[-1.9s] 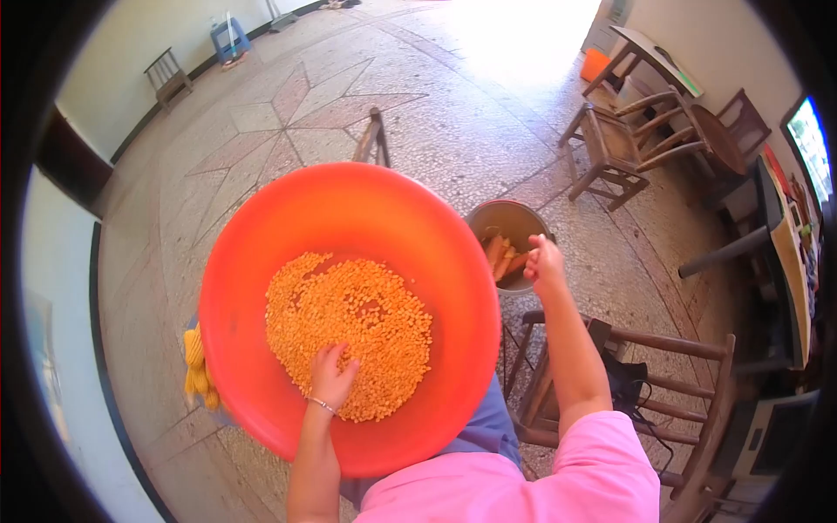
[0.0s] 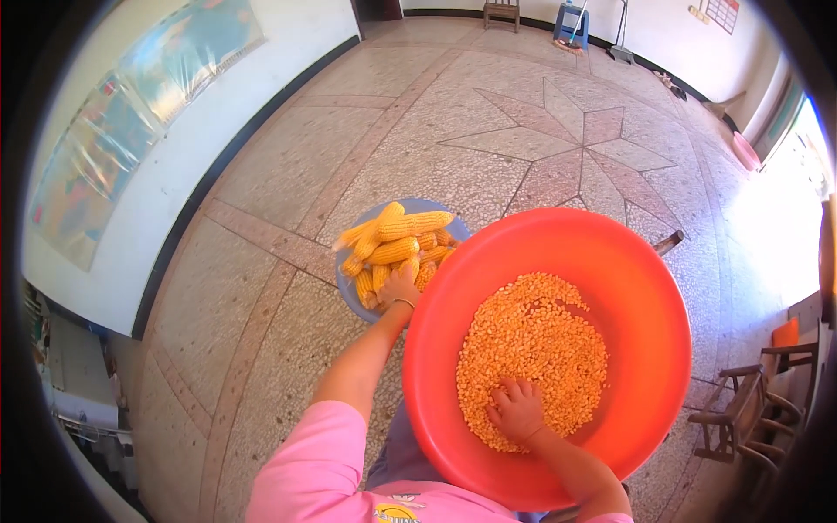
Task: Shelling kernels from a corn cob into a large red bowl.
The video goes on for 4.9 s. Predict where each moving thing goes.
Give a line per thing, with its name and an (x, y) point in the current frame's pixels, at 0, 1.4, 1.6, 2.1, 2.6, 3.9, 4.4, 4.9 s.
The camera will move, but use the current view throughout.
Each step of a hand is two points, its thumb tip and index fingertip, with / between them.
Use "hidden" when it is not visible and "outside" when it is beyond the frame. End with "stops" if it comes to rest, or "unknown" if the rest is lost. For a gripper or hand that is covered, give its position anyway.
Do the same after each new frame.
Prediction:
yellow corn cob: (408, 269) (520, 335) (522, 354) (520, 357) (521, 356) (514, 359) stops
left hand: (416, 284)/(405, 267) (521, 310)/(532, 321) (515, 330)/(530, 340) (518, 335)/(532, 352) (519, 340)/(530, 349) (522, 342)/(521, 350) (521, 338)/(524, 346) (525, 346)/(525, 350)
right hand: (491, 406)/(496, 394) (532, 368)/(537, 355) (528, 376)/(534, 368) (526, 386)/(533, 365) (524, 382)/(526, 368) (523, 381)/(528, 364) (516, 384)/(526, 363) (516, 388)/(528, 365)

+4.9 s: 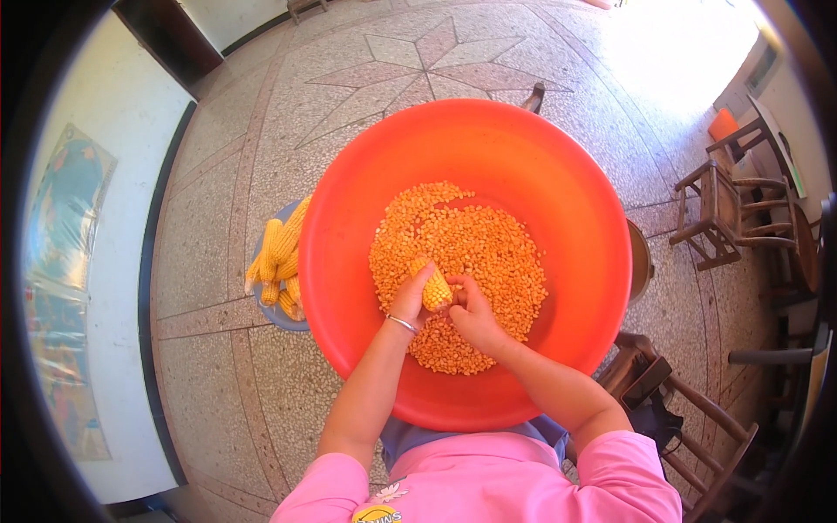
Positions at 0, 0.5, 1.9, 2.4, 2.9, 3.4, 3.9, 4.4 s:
left hand: (430, 264)/(438, 268) (428, 262)/(432, 264) (420, 256)/(432, 267) (417, 256)/(429, 267) (415, 257)/(426, 266) (420, 256)/(432, 268) (422, 257)/(426, 260) (420, 256)/(422, 256)
right hand: (449, 307)/(448, 280) (444, 302)/(445, 282) (443, 297)/(439, 290) (438, 298)/(437, 291) (435, 310)/(432, 300) (441, 300)/(432, 306) (445, 299)/(436, 300) (451, 306)/(441, 301)

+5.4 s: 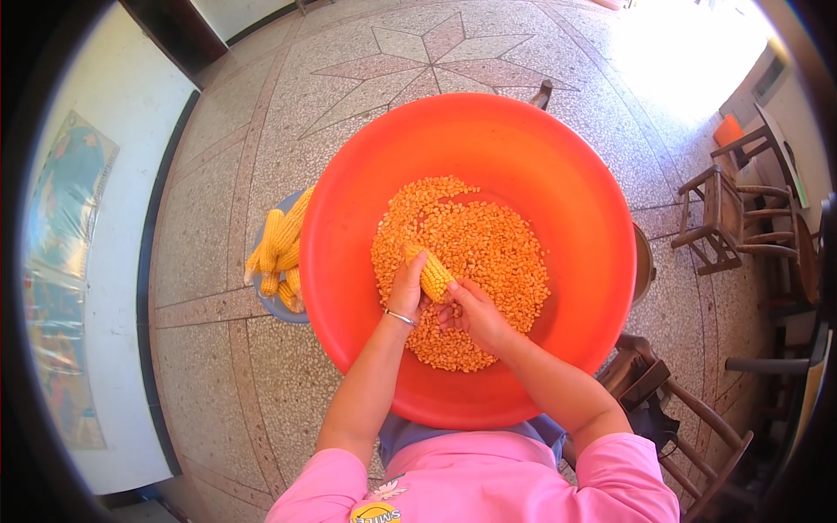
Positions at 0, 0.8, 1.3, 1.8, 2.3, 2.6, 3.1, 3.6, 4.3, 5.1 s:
left hand: (417, 250)/(432, 265) (417, 251)/(439, 260) (413, 250)/(432, 258) (409, 247)/(434, 254) (412, 251)/(439, 258) (405, 249)/(437, 255) (415, 252)/(438, 253) (418, 257)/(436, 254) (413, 252)/(429, 251) (418, 257)/(429, 247)
right hand: (454, 287)/(444, 290) (465, 276)/(448, 279) (454, 288)/(448, 277) (454, 290)/(453, 272) (455, 287)/(449, 274) (449, 294)/(447, 270) (458, 287)/(452, 274) stops

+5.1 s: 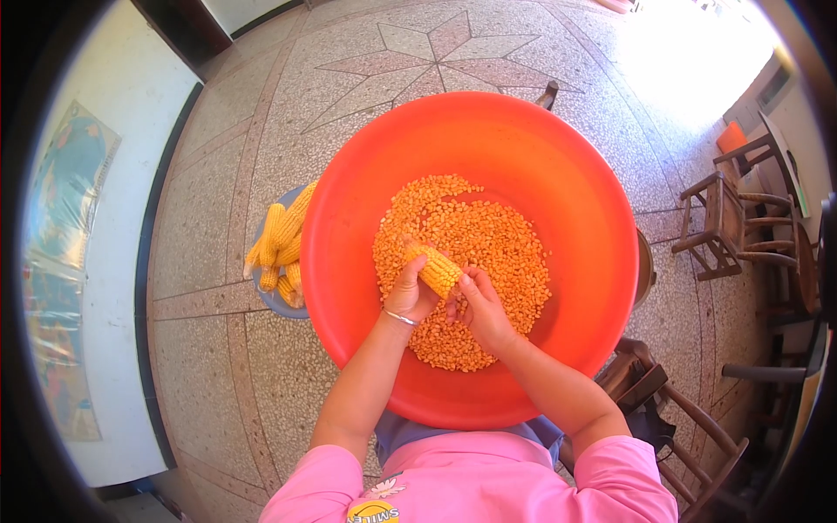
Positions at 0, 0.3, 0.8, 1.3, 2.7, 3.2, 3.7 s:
right hand: (465, 277)/(457, 273) (460, 284)/(458, 274) (472, 293)/(464, 275) (454, 290)/(458, 272) (459, 289)/(455, 274) (454, 299)/(448, 283) (452, 292)/(447, 284)

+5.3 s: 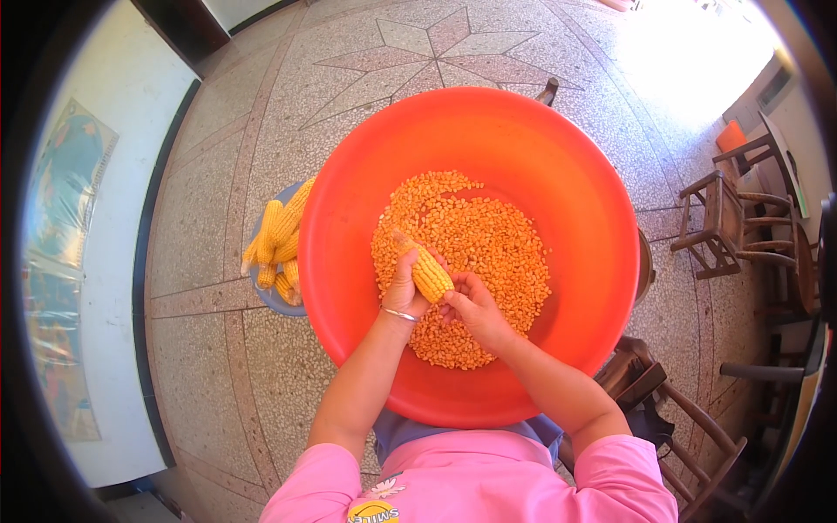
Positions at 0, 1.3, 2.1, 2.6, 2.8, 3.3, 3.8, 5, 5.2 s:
right hand: (448, 292)/(446, 281) (451, 289)/(443, 286) (450, 293)/(444, 279) (456, 304)/(448, 287) (451, 289)/(445, 285) (448, 294)/(443, 284) (446, 292)/(443, 285) (439, 299)/(427, 307) (438, 304)/(427, 310)

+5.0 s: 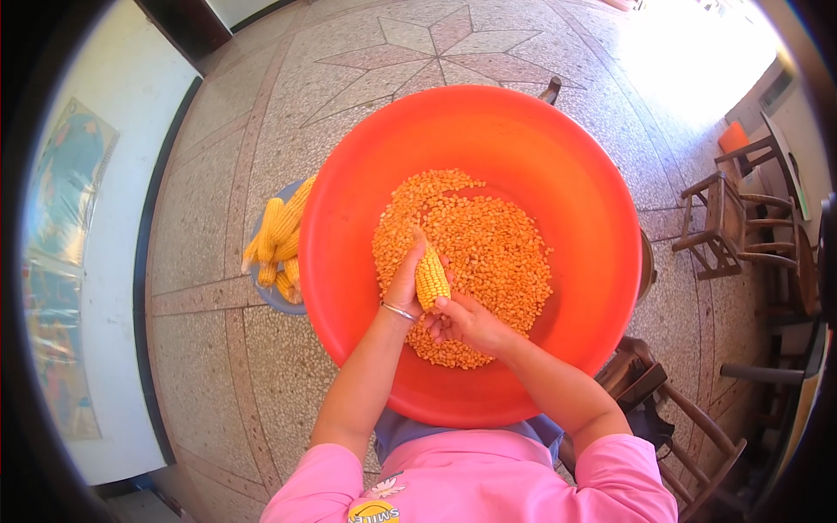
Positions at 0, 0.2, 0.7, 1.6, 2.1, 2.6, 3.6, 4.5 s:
right hand: (440, 298)/(428, 306) (439, 303)/(428, 309) (438, 305)/(429, 306) (433, 306)/(429, 318) (431, 306)/(434, 317) (427, 318)/(430, 323) (434, 301)/(433, 311) (438, 297)/(432, 303)

